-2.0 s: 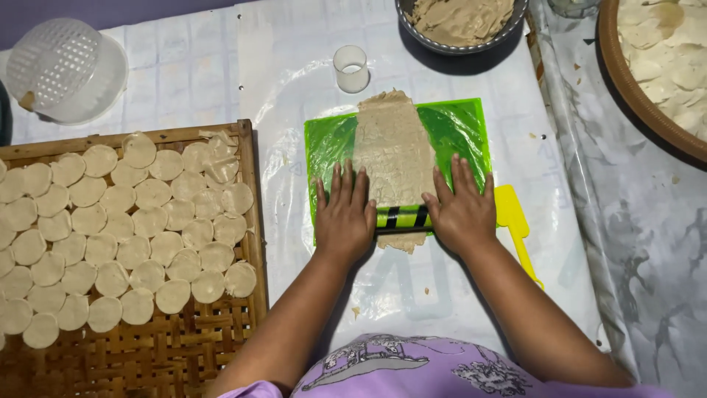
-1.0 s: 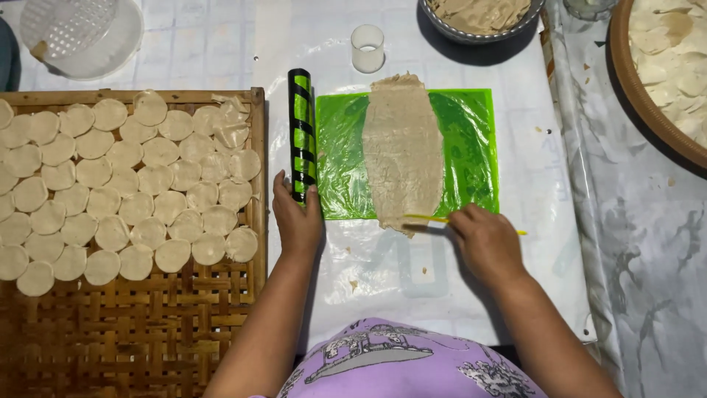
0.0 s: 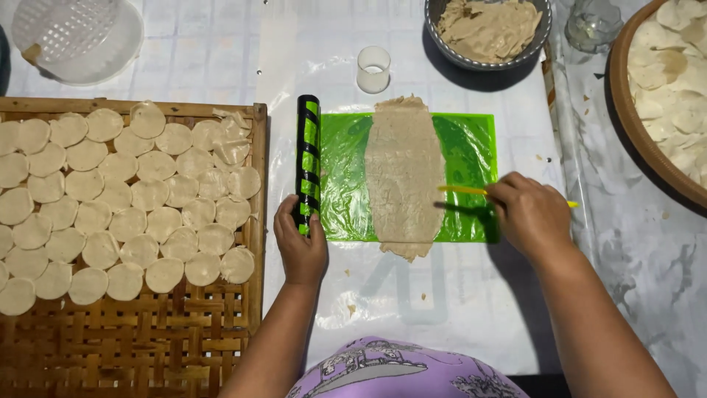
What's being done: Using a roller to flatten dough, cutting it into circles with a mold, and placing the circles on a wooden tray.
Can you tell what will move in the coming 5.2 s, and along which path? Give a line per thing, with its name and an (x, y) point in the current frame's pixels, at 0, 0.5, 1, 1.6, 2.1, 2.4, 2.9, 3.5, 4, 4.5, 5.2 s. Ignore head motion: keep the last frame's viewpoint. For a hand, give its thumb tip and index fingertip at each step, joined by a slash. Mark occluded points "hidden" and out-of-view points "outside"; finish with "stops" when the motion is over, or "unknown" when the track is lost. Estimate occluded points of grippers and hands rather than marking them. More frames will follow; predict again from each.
green and black striped rolling pin: (308, 166) (311, 169) (309, 169) (307, 167) (306, 165) (306, 166) (304, 166) (303, 170) (303, 171) (310, 166) (386, 209)
yellow plastic spatula: (497, 195) (417, 109) (480, 117) (432, 103) (416, 164) (411, 168) (485, 258) (426, 254) (403, 200) (546, 227) (551, 237)
left hand: (315, 216)/(298, 200) (315, 220)/(302, 202) (315, 218)/(301, 202) (312, 218)/(300, 201) (312, 218)/(298, 201) (311, 219)/(298, 201) (310, 222)/(295, 200) (309, 220)/(295, 202) (309, 221)/(296, 203) (313, 221)/(296, 203) (348, 218)/(345, 181)
right hand: (497, 201)/(490, 200) (415, 110)/(411, 114) (481, 116)/(475, 121) (435, 102)/(438, 111) (416, 162)/(423, 171) (405, 170)/(397, 164) (487, 262)/(496, 266) (433, 264)/(424, 259) (408, 222)/(395, 193) (538, 234)/(542, 223) (400, 226)/(406, 189)

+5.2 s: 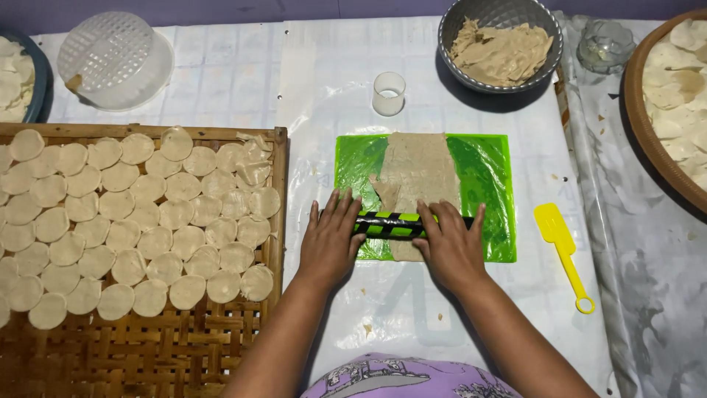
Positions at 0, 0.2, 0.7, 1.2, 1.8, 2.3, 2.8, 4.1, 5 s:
green and black striped rolling pin: (400, 226) (394, 213) (388, 168) (391, 159) (387, 127) (391, 155) (391, 156) (392, 194) (394, 164)
flattened sheet of dough: (419, 193) (412, 187) (409, 190) (408, 190) (416, 194) (409, 197) (409, 203) (408, 206) (409, 195)
left hand: (363, 234)/(360, 199) (362, 202)/(354, 177) (354, 118)/(339, 102) (356, 144)/(346, 126) (340, 71)/(323, 50) (357, 126)/(336, 103) (358, 122)/(339, 104) (359, 165)/(350, 153) (336, 140)/(341, 125)
right hand: (413, 242)/(419, 206) (405, 209)/(420, 180) (406, 111)/(417, 100) (402, 151)/(419, 132) (416, 75)/(423, 87) (407, 155)/(418, 124) (383, 130)/(389, 132) (409, 189)/(422, 158) (414, 169)/(417, 143)

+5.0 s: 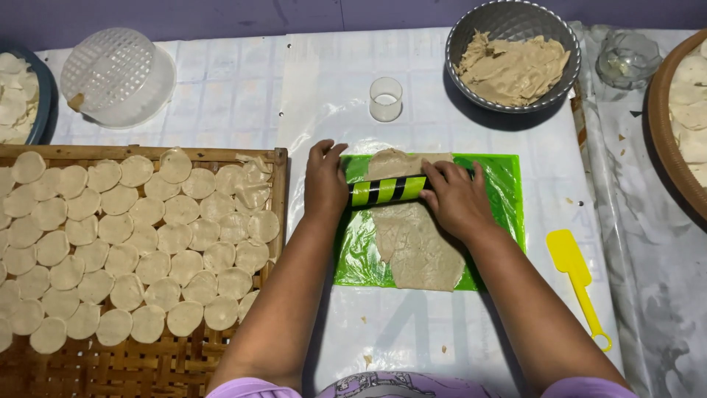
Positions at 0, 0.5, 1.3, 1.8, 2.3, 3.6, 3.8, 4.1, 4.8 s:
green and black striped rolling pin: (400, 189) (398, 176) (401, 141) (398, 179) (397, 214) (397, 267) (393, 281) (392, 322) (404, 200)
left hand: (341, 164)/(346, 149) (366, 191)/(361, 161) (363, 105)/(349, 90) (369, 128)/(348, 103) (363, 198)/(357, 169) (360, 235)/(348, 205) (360, 261)/(347, 229) (351, 333)/(346, 298) (374, 196)/(363, 170)
right hand: (421, 194)/(424, 167) (419, 194)/(418, 164) (419, 157)/(422, 129) (416, 142)/(428, 121) (411, 227)/(431, 188) (418, 233)/(425, 207) (414, 267)/(423, 235) (428, 337)/(421, 303) (419, 197)/(441, 169)

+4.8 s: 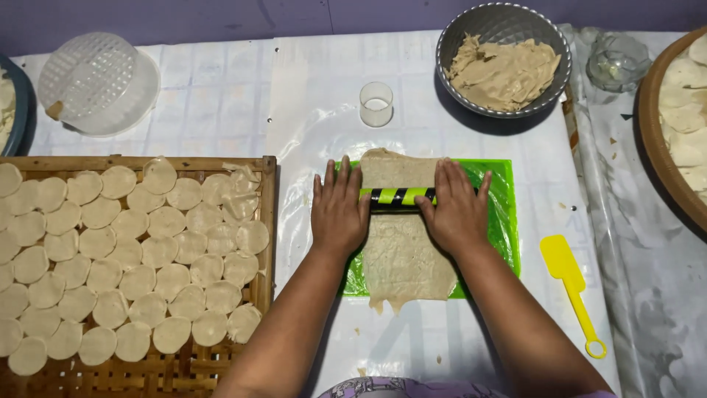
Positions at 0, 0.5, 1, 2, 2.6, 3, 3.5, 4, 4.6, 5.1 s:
green and black striped rolling pin: (400, 199) (398, 155) (400, 132) (402, 259) (399, 260) (397, 260) (403, 260) (396, 297) (388, 330) (382, 331)
yellow plastic spatula: (573, 293) (573, 293) (566, 275) (549, 237) (404, 152) (500, 157) (471, 147) (409, 150) (426, 232) (410, 250)
left hand: (370, 195)/(358, 167) (352, 111)/(337, 86) (347, 109)/(335, 81) (385, 259)/(380, 238) (380, 263)/(377, 235) (380, 262)/(377, 235) (374, 267)/(379, 238) (360, 297)/(363, 271) (355, 335)/(356, 306) (352, 337)/(353, 309)
right hand: (415, 196)/(438, 166) (419, 102)/(437, 108) (424, 154)/(428, 128) (542, 239)/(547, 235) (392, 154)/(395, 152) (487, 158)/(489, 160) (446, 141)/(455, 143) (394, 143)/(405, 158) (429, 247)/(425, 239) (405, 264)/(389, 244)

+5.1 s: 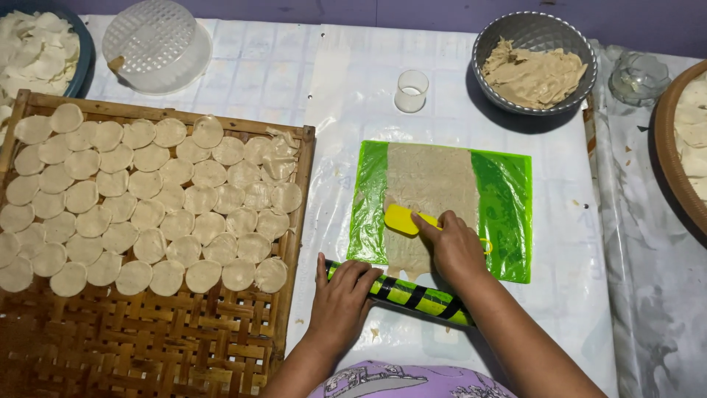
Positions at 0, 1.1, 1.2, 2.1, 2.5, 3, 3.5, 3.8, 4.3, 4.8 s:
green and black striped rolling pin: (402, 294) (407, 293) (410, 286) (406, 209) (406, 185) (404, 197) (399, 214) (399, 217) (398, 233) (403, 269)
yellow plastic spatula: (431, 228) (530, 240) (561, 263) (577, 272) stops
left hand: (373, 298)/(377, 271) (381, 299)/(385, 269) (383, 292)/(385, 263) (386, 174)/(382, 152) (383, 112)/(370, 98) (381, 145)/(366, 122) (376, 195)/(363, 167) (372, 169)/(356, 147) (373, 204)/(363, 177) (375, 282)/(361, 246)
right hand: (427, 237)/(412, 218) (535, 265)/(529, 236) (559, 278)/(558, 256) (430, 184)/(437, 170) (436, 118)/(450, 104) (430, 153)/(443, 132) (421, 205)/(439, 175) (431, 178)/(448, 157) (422, 207)/(432, 186) (436, 289)/(440, 257)

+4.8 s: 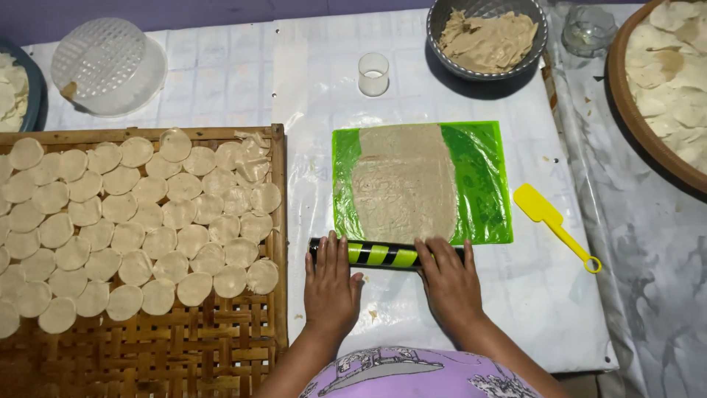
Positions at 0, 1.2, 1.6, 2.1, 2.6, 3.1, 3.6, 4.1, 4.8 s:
green and black striped rolling pin: (389, 255) (551, 159) stops
yellow plastic spatula: (556, 227) (545, 225) (565, 80) (520, 30) (500, 48) (477, 57) (491, 48) (423, 164) (380, 190)
flattened sheet of dough: (404, 186) (419, 182) stops
small lump of dough: hidden hidden hidden hidden hidden (454, 52) (460, 32) (387, 156) (347, 175)
left hand: (359, 272)/(341, 239) (363, 232)/(337, 207) (348, 229)/(334, 200) (453, 94)/(433, 64) (466, 57)/(433, 38) (463, 57)/(428, 39) (459, 63)/(427, 51) (331, 191)/(333, 179) (329, 206)/(325, 198)
right hand: (420, 270)/(419, 238) (549, 231)/(550, 227) (563, 80)/(568, 85) (522, 23)/(523, 28) (495, 46)/(500, 53) (469, 54)/(471, 66) (485, 31)/(484, 43) (426, 174)/(412, 168) (381, 201)/(360, 188)

